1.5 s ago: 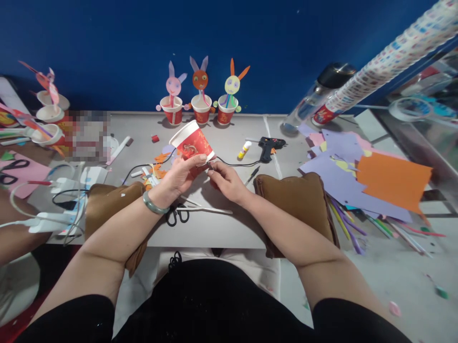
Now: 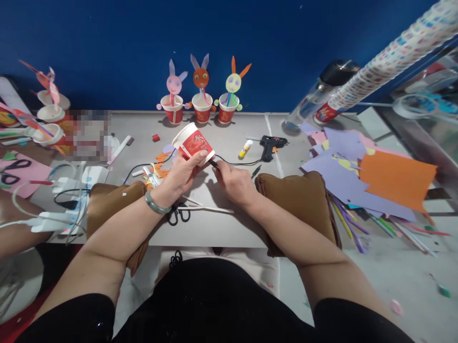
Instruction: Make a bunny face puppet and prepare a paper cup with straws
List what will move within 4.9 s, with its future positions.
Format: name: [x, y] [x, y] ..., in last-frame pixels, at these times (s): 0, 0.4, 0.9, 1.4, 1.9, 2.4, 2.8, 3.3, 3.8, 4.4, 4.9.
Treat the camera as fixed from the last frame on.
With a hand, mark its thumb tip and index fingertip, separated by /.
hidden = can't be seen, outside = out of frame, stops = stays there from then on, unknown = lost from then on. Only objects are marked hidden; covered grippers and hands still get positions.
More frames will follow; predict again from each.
purple-handled thread snips: [215, 166] [214, 167] [213, 166] [219, 176] [222, 175] [222, 166] [218, 165] [219, 166] [223, 173] [220, 167] [221, 167]
right hand: [214, 169]/[214, 169] [208, 167]/[213, 176] [215, 170]/[213, 161] [208, 165]/[210, 173] [211, 162]/[211, 171] [212, 165]/[210, 167] [222, 166]/[216, 161] [214, 165]/[211, 164] [213, 160]/[215, 172] [214, 167]/[212, 160] [211, 165]/[210, 169]

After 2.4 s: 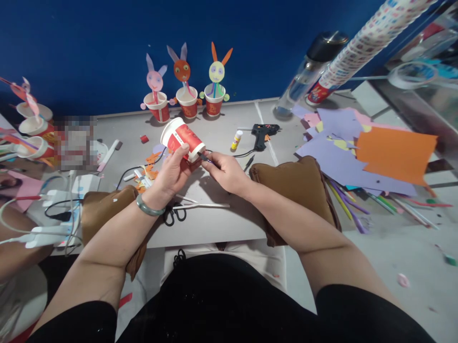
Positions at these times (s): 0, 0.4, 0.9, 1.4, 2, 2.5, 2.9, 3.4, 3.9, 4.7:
right hand: [201, 161]/[200, 163] [212, 162]/[206, 156] [204, 162]/[201, 160] [202, 156]/[205, 168] [204, 163]/[203, 156] [201, 162]/[200, 166] [202, 157]/[202, 168] [209, 164]/[206, 156] [203, 156]/[201, 169] [200, 162]/[199, 166]

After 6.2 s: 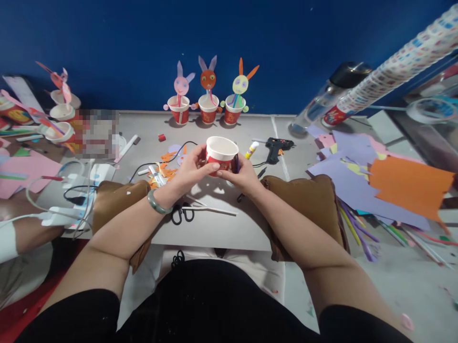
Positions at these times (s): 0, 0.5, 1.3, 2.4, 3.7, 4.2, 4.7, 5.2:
red paper cup: [221, 155] [218, 156] [218, 155] [211, 164] [209, 159] [208, 158] [209, 166] [208, 169]
black thread snips: hidden hidden hidden hidden hidden [234, 174] [228, 171] [224, 168]
left hand: [218, 165]/[216, 146] [219, 172]/[215, 146] [207, 163]/[211, 146] [210, 163]/[206, 165] [209, 156]/[204, 159] [206, 156]/[205, 158] [206, 158]/[209, 160] [205, 158]/[210, 161]
right hand: [214, 172]/[223, 160] [211, 174]/[223, 162] [211, 170]/[224, 162] [207, 174]/[217, 168] unknown

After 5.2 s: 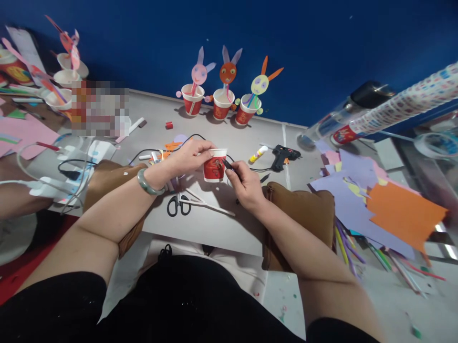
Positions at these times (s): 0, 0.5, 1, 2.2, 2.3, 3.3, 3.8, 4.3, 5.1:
black thread snips: [230, 167] [226, 170] [227, 169] [226, 171] [226, 171] [224, 171] stops
left hand: [213, 153]/[217, 157] [215, 154]/[219, 158] [216, 157]/[220, 161] [214, 157]/[216, 163] [214, 158]/[215, 163] [212, 161]/[214, 165] stops
right hand: [226, 169]/[228, 174] [223, 173]/[224, 175] [225, 172]/[225, 174] [223, 174]/[223, 174] [224, 173]/[223, 174] [223, 175]/[227, 172] [222, 177]/[226, 173] stops

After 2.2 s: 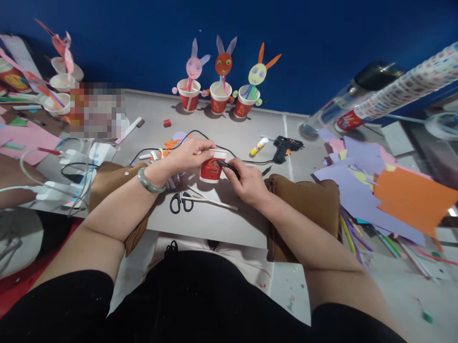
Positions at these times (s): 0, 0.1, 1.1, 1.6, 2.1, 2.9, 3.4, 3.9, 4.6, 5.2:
red paper cup: [212, 167] [212, 167] [211, 168] [212, 168] [210, 167] [211, 169] [212, 169] [213, 168] [214, 168] [216, 151]

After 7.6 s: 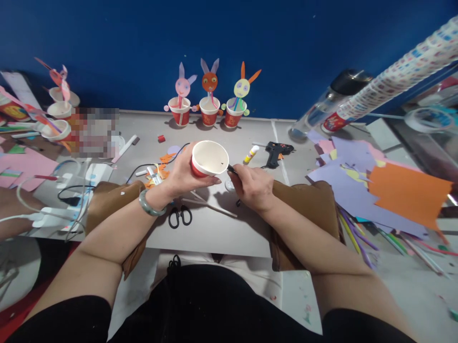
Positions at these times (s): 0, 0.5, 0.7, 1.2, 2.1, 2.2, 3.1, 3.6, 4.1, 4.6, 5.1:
red paper cup: [209, 160] [208, 160] [209, 160] [208, 158] [208, 158] [207, 159] [208, 159] [204, 153] [215, 164] [218, 173] [215, 172]
black thread snips: [233, 171] [234, 170] [233, 170] [230, 170] [227, 168] [228, 168] [229, 168] [230, 167] [250, 159] [242, 163] [235, 166]
left hand: [221, 182]/[208, 148] [221, 180]/[209, 148] [221, 181]/[208, 148] [219, 177]/[208, 151] [219, 174]/[208, 156] [219, 174]/[207, 156] [221, 178]/[209, 150] [215, 167]/[200, 143] [215, 162]/[218, 158] [218, 169]/[223, 164] [219, 170]/[220, 155]
right hand: [227, 172]/[229, 172] [226, 172]/[227, 172] [226, 171]/[227, 172] [225, 172]/[227, 171] [225, 167]/[223, 175] [223, 170]/[224, 172] [226, 170]/[223, 174] [225, 171]/[227, 170] [233, 163]/[236, 160] [230, 167]/[232, 167] [226, 171]/[231, 174]

